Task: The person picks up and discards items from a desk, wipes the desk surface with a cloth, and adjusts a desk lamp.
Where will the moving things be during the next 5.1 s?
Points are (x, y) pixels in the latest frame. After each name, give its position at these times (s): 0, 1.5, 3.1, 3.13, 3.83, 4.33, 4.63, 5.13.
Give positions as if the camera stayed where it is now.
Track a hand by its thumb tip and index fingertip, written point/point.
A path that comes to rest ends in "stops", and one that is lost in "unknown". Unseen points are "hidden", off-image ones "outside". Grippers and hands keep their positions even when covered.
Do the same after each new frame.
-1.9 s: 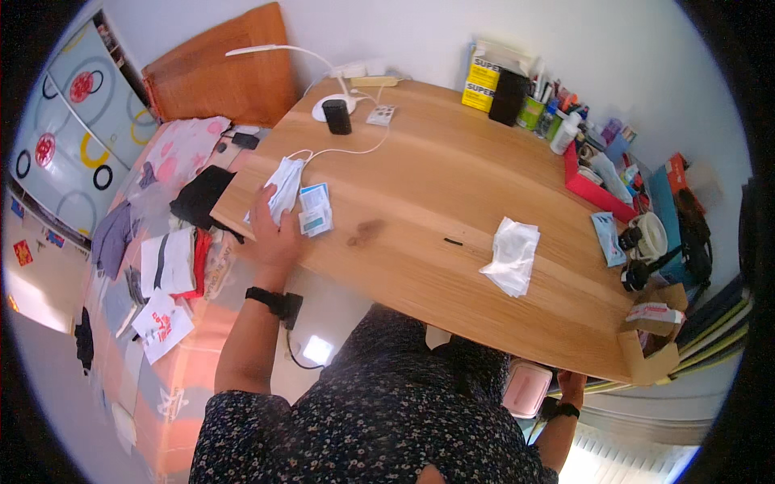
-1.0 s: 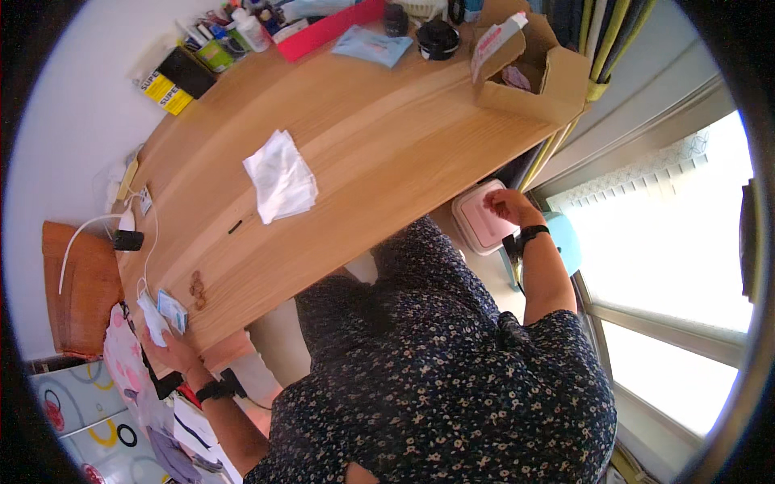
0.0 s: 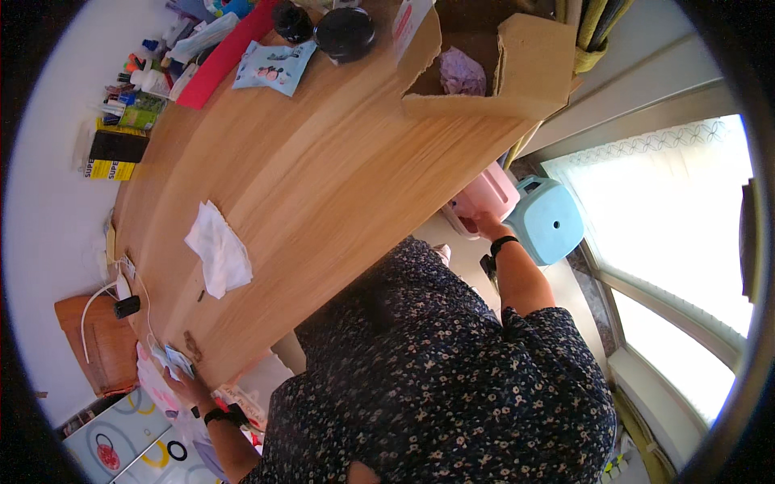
pink trash bin lid: (483, 198) (433, 254) stops
brown beaded band: (193, 346) (193, 346) hidden hidden (380, 317) (438, 203) hidden hidden
left hand: (174, 368)/(166, 365) (206, 377)/(182, 365) (333, 382)/(335, 373) (338, 378)/(340, 369) (296, 375)/(300, 367) (227, 364)/(218, 352) (221, 360)/(218, 351) (220, 358)/(219, 349)
right hand: (480, 223)/(476, 216) (404, 239)/(401, 230) (299, 343)/(299, 343) (305, 344)/(304, 343) (358, 314)/(350, 325) (437, 178)/(433, 185) (441, 156)/(439, 160) (443, 175)/(443, 179)

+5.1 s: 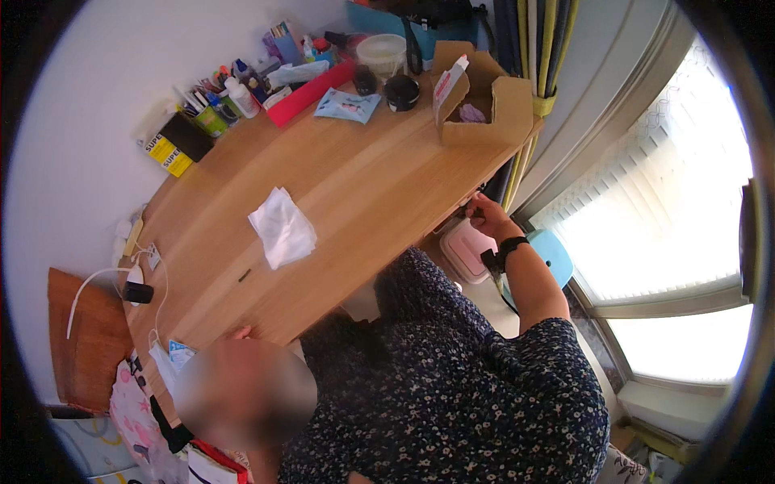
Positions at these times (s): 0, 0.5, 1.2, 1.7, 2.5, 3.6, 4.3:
wooden desk drawer: (455, 214) (493, 218) (493, 218) (493, 218) (483, 221) (455, 225) hidden
left hand: (248, 339)/(248, 331) (245, 339)/(246, 330) (251, 341)/(247, 330) (252, 342)/(250, 332) (258, 341)/(255, 333) (267, 338)/(262, 327) (261, 341)/(257, 332)
right hand: (473, 196)/(474, 198) (508, 237)/(509, 244) (459, 227)/(455, 225) (470, 231)/(462, 218) (471, 221)/(465, 214) (461, 234)/(448, 218) (464, 214)/(438, 205)

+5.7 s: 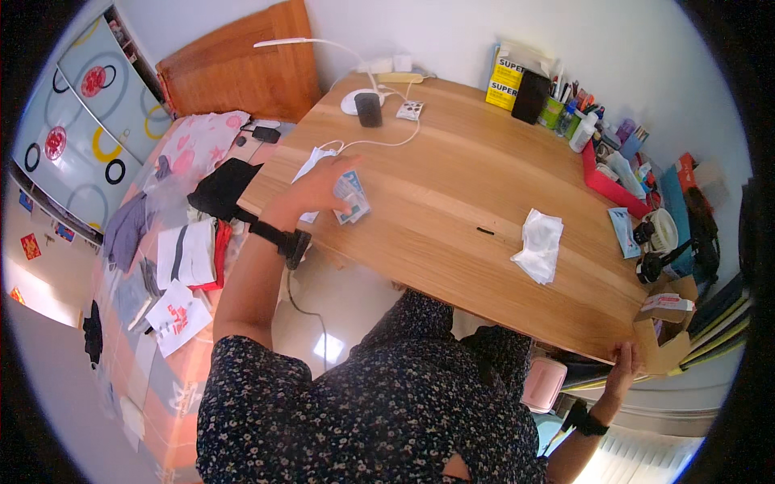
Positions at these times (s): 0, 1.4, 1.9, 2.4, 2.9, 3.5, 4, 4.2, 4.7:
white and teal sachet: (354, 207) (544, 197) (540, 163) (537, 181) (542, 182) (557, 176) (563, 172) stops
blue and white twin sachet strip: (345, 191) (519, 166) (517, 150) (519, 170) (528, 171) (543, 164) (551, 157) stops
blue and white twin sachet strip: (352, 180) (523, 178) (523, 159) (518, 170) (527, 184) (523, 167) (523, 160) stops
left hand: (344, 209)/(362, 160) (520, 181)/(527, 143) (522, 163)/(516, 136) (524, 184)/(520, 154) (526, 185)/(522, 144) (514, 164)/(510, 132) (514, 165)/(510, 129) stops
right hand: (625, 343)/(615, 349) (636, 310)/(628, 302) (592, 161)/(585, 154) (543, 188)/(540, 174) (547, 185)/(550, 179) (561, 179)/(560, 164) (570, 176)/(569, 165) stops

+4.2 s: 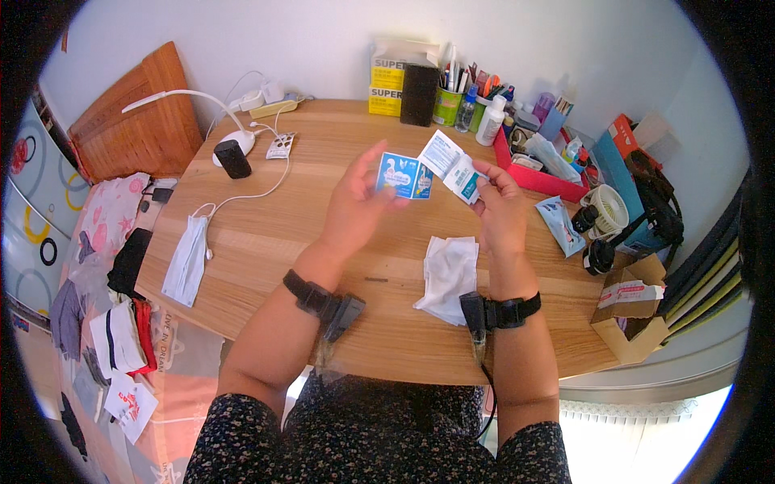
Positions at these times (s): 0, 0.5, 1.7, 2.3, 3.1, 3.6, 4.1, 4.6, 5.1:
white and teal sachet: (466, 179) (465, 178) (443, 194) (479, 184) (477, 190) (479, 190) (483, 191) (457, 204) hidden
blue and white twin sachet strip: (449, 162) (447, 162) (419, 185) (416, 179) (424, 191) (426, 195) (424, 188) (418, 177) (447, 187)
blue and white twin sachet strip: (404, 177) (404, 176) (419, 211) (415, 205) (420, 216) (422, 224) (417, 221) (400, 168) (405, 188)
left hand: (397, 193)/(385, 144) (394, 194)/(388, 140) (408, 193)/(409, 163) (403, 189)/(402, 161) (410, 197)/(411, 170) (409, 201)/(414, 178) (411, 200)/(413, 181) (401, 195)/(406, 179) (398, 197)/(413, 181)
right hand: (479, 178)/(473, 165) (480, 176)/(473, 167) (456, 186)/(455, 162) (502, 164)/(469, 162) (458, 178)/(453, 182) (458, 184)/(459, 185) (455, 187)/(464, 190) (433, 204)/(434, 186) (445, 192)/(439, 184)

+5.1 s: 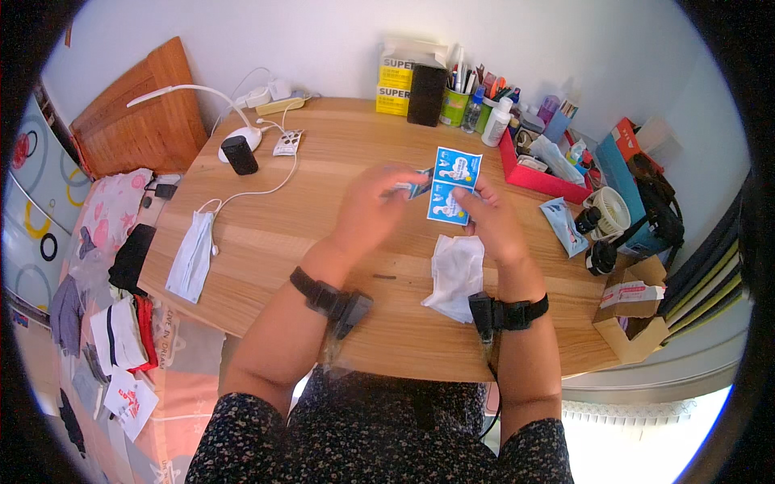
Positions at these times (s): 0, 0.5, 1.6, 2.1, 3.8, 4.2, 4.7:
blue and white twin sachet strip: (453, 186) (476, 174) (464, 191) (445, 180) (448, 186) (441, 195) hidden
blue and white twin sachet strip: (412, 186) (416, 185) (430, 201) (431, 201) (429, 199) (437, 211) (443, 212)
left hand: (405, 196)/(420, 180) (408, 193)/(397, 145) (421, 211)/(411, 180) (421, 210)/(412, 179) (416, 199)/(414, 181) (414, 193)/(411, 164) (416, 202)/(418, 175)
right hand: (451, 191)/(445, 183) (480, 172)/(472, 173) (465, 184)/(460, 178) (469, 188)/(461, 189) (460, 188)/(458, 189) (446, 205)/(448, 206) (448, 202)/(453, 203)

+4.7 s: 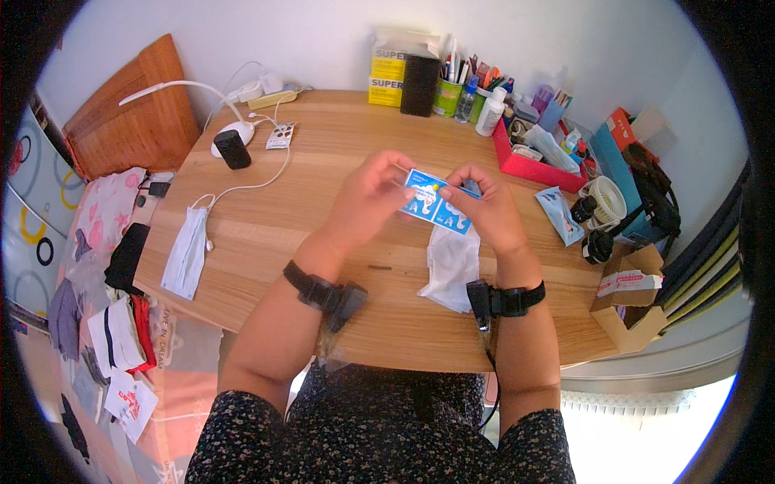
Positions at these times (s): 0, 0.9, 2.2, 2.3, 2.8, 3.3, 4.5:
blue and white twin sachet strip: (438, 202) (438, 204) (434, 196) (434, 196) (433, 196) (429, 190) (406, 173)
left hand: (411, 192)/(413, 165) (410, 201)/(416, 157) (409, 179)/(409, 185) (410, 178)/(409, 185) (412, 180)/(408, 186) (410, 184)/(402, 184) (390, 167)/(384, 170)
right hand: (443, 191)/(448, 193) (444, 194)/(455, 191) (444, 199)/(447, 185) (443, 198)/(446, 185) (445, 192)/(447, 184) (449, 185)/(453, 180) (469, 167)/(473, 163)

